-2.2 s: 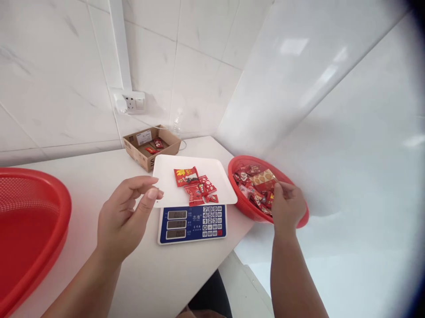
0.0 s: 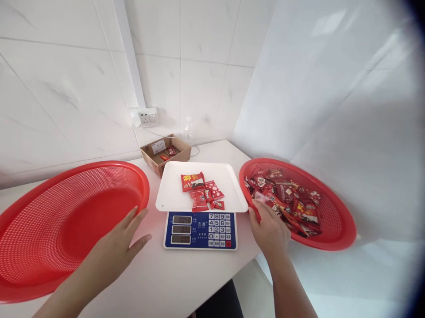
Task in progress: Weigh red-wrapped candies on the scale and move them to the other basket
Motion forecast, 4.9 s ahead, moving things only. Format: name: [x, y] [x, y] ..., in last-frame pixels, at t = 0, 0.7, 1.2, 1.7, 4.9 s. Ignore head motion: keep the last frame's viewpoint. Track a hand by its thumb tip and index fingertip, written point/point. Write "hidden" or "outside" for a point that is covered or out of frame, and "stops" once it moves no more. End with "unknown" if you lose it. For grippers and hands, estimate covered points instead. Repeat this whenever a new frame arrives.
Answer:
red perforated basket: [70, 225] [85, 204] stops
left hand: [146, 233]/[147, 210] [215, 207]/[216, 187] [202, 193]/[202, 187] unknown
right hand: [254, 208]/[253, 200] [253, 209]/[252, 200] [253, 208]/[253, 200] [253, 208]/[253, 200] [272, 201]/[281, 180]

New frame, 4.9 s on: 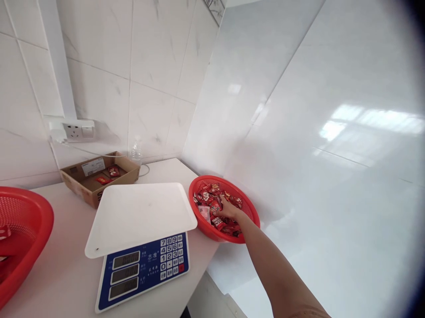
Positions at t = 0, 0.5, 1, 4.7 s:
large maroon biscuit packet: hidden hidden [194, 198] [121, 219]

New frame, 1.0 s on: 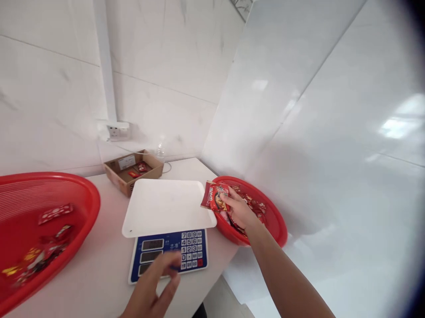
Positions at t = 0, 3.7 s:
large maroon biscuit packet: [214, 196] [150, 208]
right hand: [221, 194]/[218, 186] [225, 203]/[226, 203]

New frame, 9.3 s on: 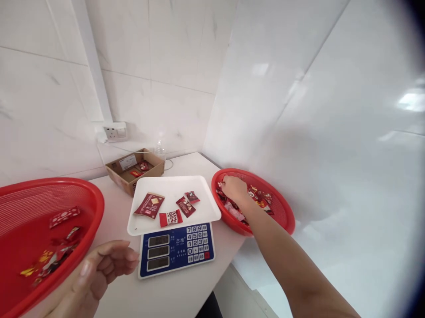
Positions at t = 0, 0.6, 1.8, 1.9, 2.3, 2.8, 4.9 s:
right hand: [221, 183]/[223, 185] [179, 195]/[177, 192] [195, 201]/[191, 186] [201, 202]/[199, 187] [231, 222]/[231, 211] stops

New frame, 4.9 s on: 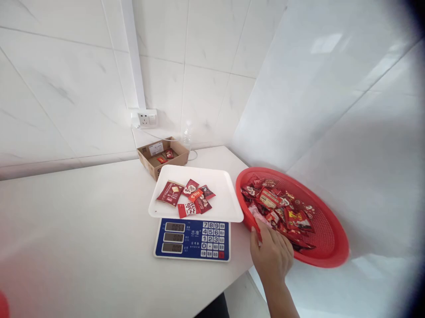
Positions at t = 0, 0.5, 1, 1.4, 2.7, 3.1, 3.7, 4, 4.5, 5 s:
red perforated basket: hidden hidden [39, 213] [12, 217] stops
large maroon biscuit packet: [171, 193] [171, 193] [171, 193] hidden [132, 188] [123, 193] [111, 200] [104, 204] stops
red candy with white label: [188, 209] [188, 209] [188, 209] [188, 203] [137, 169] hidden hidden hidden hidden hidden
maroon candy packet: [203, 205] [203, 205] [203, 205] [203, 205] [203, 205] [203, 205] [203, 205] [203, 205] [204, 206] [180, 175]
small dark red candy: [207, 192] [207, 192] [207, 192] [207, 192] [207, 192] [207, 192] [207, 192] [207, 192] [208, 195] [184, 173]
red and white candy packet: [191, 187] [191, 187] [191, 187] [191, 187] [191, 187] [191, 187] [177, 179] hidden hidden hidden
orange-red candy: [196, 194] [196, 194] [196, 194] [196, 194] [196, 194] [196, 194] [169, 186] hidden hidden hidden

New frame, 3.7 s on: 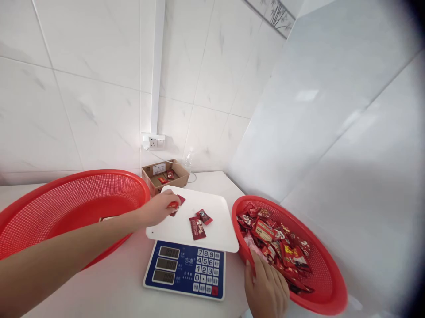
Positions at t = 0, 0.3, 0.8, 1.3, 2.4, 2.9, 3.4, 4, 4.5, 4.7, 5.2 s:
maroon candy packet: [197, 228] [197, 228] [201, 231] [181, 197] hidden hidden hidden hidden hidden hidden hidden
small dark red candy: [204, 216] [204, 216] [205, 219] [185, 195] hidden hidden hidden hidden hidden hidden hidden
orange-red candy: [173, 207] hidden hidden hidden [89, 245] stops
red candy with round white logo: hidden hidden hidden hidden hidden hidden hidden [248, 201] [181, 221] stops
dark red candy packet: hidden hidden hidden hidden hidden hidden hidden hidden [190, 219] [190, 217] [199, 222]
left hand: [176, 205]/[178, 209] [140, 207]/[146, 195] [205, 242]/[213, 221] [186, 204]/[185, 201] unknown
right hand: [251, 261]/[252, 249] [251, 261]/[253, 249] [251, 262]/[252, 250] [250, 262]/[252, 249] [250, 261]/[251, 247] [253, 255]/[253, 237] unknown

